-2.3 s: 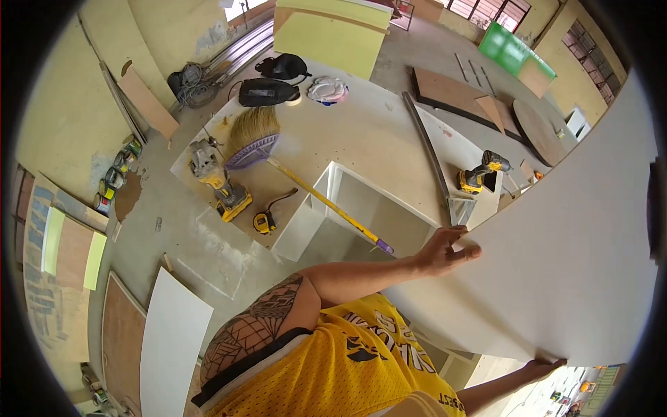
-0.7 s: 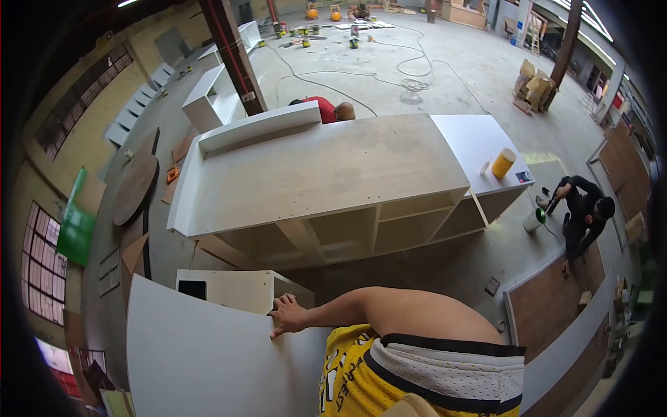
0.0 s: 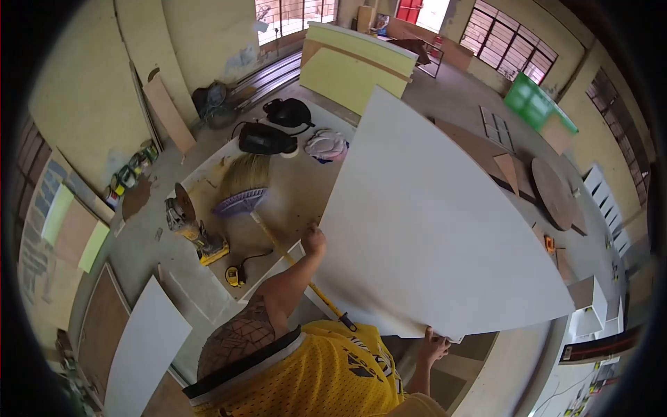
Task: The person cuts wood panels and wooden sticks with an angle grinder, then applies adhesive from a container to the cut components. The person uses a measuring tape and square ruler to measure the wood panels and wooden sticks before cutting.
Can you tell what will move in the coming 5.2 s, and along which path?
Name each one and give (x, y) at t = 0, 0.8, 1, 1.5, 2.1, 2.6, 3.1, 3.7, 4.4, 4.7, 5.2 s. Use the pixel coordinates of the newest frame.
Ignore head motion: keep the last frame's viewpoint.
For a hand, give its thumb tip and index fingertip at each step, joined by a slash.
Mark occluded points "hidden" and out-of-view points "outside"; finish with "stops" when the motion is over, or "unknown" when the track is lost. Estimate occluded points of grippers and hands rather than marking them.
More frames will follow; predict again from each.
large white laminate sheet: (422, 229) (442, 243) (436, 240) (444, 235) (434, 209) (419, 212) (406, 207) (423, 347) stops
left hand: (311, 221)/(314, 230) (333, 219)/(335, 225) (334, 213)/(335, 218) (311, 208)/(312, 213) (308, 201)/(309, 205) (306, 210)/(306, 213) (312, 201)/(312, 203) (338, 258)/(332, 246) (331, 330)/(347, 321) (343, 307)/(355, 301) (364, 345)/(374, 339)
right hand: (427, 328)/(443, 331) (438, 326)/(447, 328) (447, 315)/(448, 316) (460, 310)/(455, 314) (465, 298)/(462, 303) (452, 296)/(451, 299) (443, 324)/(450, 319) (427, 366)/(429, 363) outside outside outside/(283, 416)

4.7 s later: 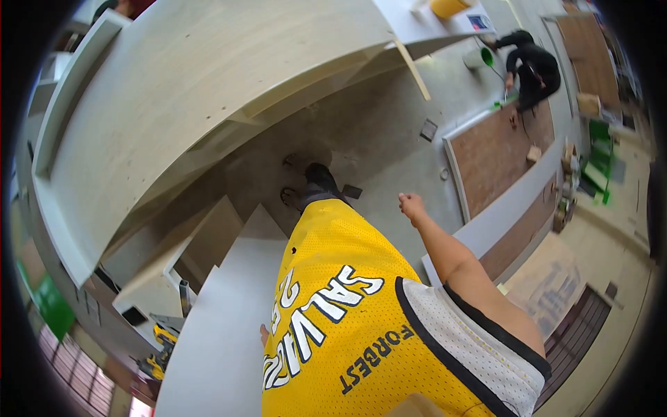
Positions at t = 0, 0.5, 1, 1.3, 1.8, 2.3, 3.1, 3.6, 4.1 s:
long thin wooden stick: (409, 63) (409, 63) (404, 26) outside outside (239, 4) outside outside (216, 14)
yellow adhesive jar: (448, 6) (448, 6) (448, 6) (448, 6) (448, 6) (452, 2) outside outside (343, 2)
translucent white jar lid: outside outside outside outside outside outside outside outside (230, 59)
left hand: (281, 335)/(267, 329) (272, 313)/(260, 308) (338, 249)/(329, 247) (336, 216)/(325, 211) outside (270, 57)/(264, 52) (474, 1)/outside outside (250, 51)/(213, 57)
right hand: (396, 194)/(398, 198) (389, 213)/(391, 214) (419, 91)/(435, 80) (417, 71)/(412, 75) (380, 59)/(372, 60) (439, 16)/(466, 14) (469, 12)/outside (319, 26)/outside (334, 37)/outside

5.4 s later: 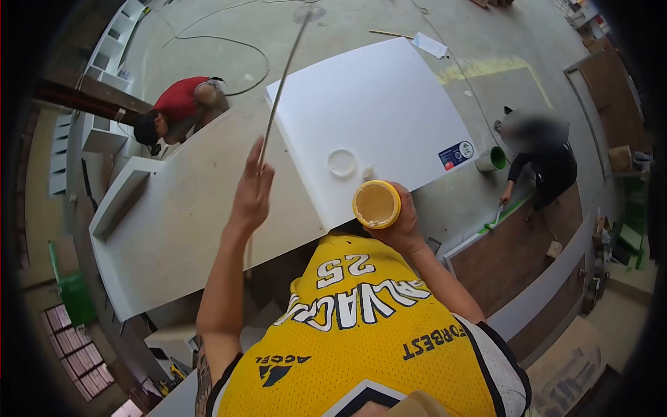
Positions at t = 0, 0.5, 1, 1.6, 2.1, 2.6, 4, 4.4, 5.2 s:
long thin wooden stick: (269, 130) (178, 298) (201, 299) (208, 204) (202, 156) (208, 164) (234, 235) (232, 238) (234, 243)
yellow adhesive jar: (376, 205) (227, 277) (190, 279) (207, 273) (243, 307) (237, 318) (221, 343) stops
left hand: (269, 175)/(268, 152) (181, 307)/(187, 287) (195, 311)/(199, 293) (205, 221)/(205, 201) (196, 165)/(202, 151) (201, 171)/(207, 158) (222, 241)/(235, 230) (221, 245)/(233, 236) (226, 250)/(238, 242)
right hand: (367, 223)/(387, 184) (308, 240)/(302, 205) (271, 240)/(255, 207) (275, 254)/(292, 221) (298, 285)/(330, 276) (292, 299)/(323, 293) (277, 304)/(305, 297) (277, 306)/(304, 298) (275, 306)/(299, 295)

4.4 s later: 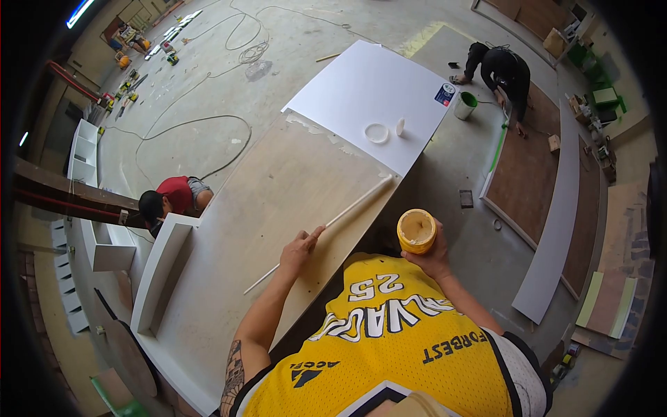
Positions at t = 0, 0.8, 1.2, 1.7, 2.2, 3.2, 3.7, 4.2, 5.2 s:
long thin wooden stick: (320, 230) (324, 235) (295, 234) (291, 255) (295, 289) (188, 359) (184, 362) (191, 353) (191, 351)
yellow adhesive jar: (417, 231) (412, 233) (412, 227) (379, 154) (308, 162) (279, 208) (282, 204) (278, 207) (277, 207)
left hand: (310, 245)/(321, 226) (317, 249)/(329, 230) (289, 255)/(294, 236) (286, 263)/(291, 241) (301, 300)/(288, 280) (192, 364)/(186, 361) (188, 365)/(181, 363) (198, 360)/(190, 355) (200, 357)/(192, 352)
right hand: (404, 253)/(426, 220) (401, 256)/(420, 221) (404, 249)/(420, 215) (388, 165)/(381, 134) (325, 173)/(303, 142) (278, 228)/(276, 203) (280, 223)/(281, 199) (277, 225)/(276, 201) (278, 226)/(275, 205)

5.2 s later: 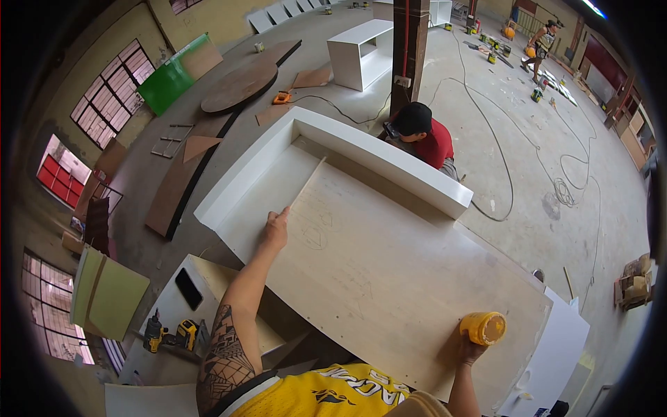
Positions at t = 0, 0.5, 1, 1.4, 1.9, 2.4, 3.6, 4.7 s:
long thin wooden stick: (290, 207) (314, 222) (333, 239) (374, 277) (464, 375) (435, 374) (390, 270) (402, 295)
yellow adhesive jar: (483, 327) (481, 327) (481, 325) (482, 327) (516, 355) (525, 355) (484, 393) (469, 395)
left hand: (284, 221)/(288, 207) (304, 237)/(310, 222) (326, 253)/(333, 239) (362, 288)/(372, 274) (471, 379)/(478, 368) (423, 384)/(433, 370) (376, 282)/(383, 268) (391, 308)/(401, 294)
right hand: (465, 329)/(484, 323) (463, 328)/(481, 322) (462, 327)/(482, 321) (466, 332)/(492, 324) (508, 364)/(535, 350) (509, 366)/(536, 354) (464, 399)/(492, 391) (448, 403)/(478, 393)

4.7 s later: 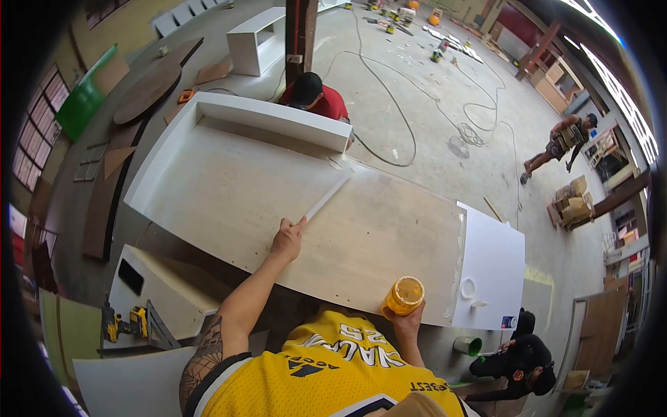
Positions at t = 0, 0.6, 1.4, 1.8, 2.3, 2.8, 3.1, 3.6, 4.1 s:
long thin wooden stick: (306, 219) (327, 230) (419, 274) (479, 304) (426, 314) (368, 258) (379, 252) (405, 258) (423, 260)
yellow adhesive jar: (404, 296) (439, 305) (485, 299) (487, 298) (481, 289) (473, 300) (484, 308) (486, 311) (483, 315)
left hand: (300, 232)/(305, 218) (326, 240)/(326, 224) (411, 285)/(418, 271) (481, 312)/(481, 302) (416, 328)/(421, 311) (368, 263)/(366, 249) (378, 260)/(374, 247) (405, 266)/(401, 253) (422, 271)/(420, 258)
right hand: (385, 308)/(413, 293) (424, 321)/(446, 299) (474, 312)/(497, 293) (479, 310)/(504, 288) (471, 304)/(492, 282) (462, 315)/(481, 293) (470, 322)/(491, 302) (473, 323)/(492, 304) (470, 327)/(488, 308)

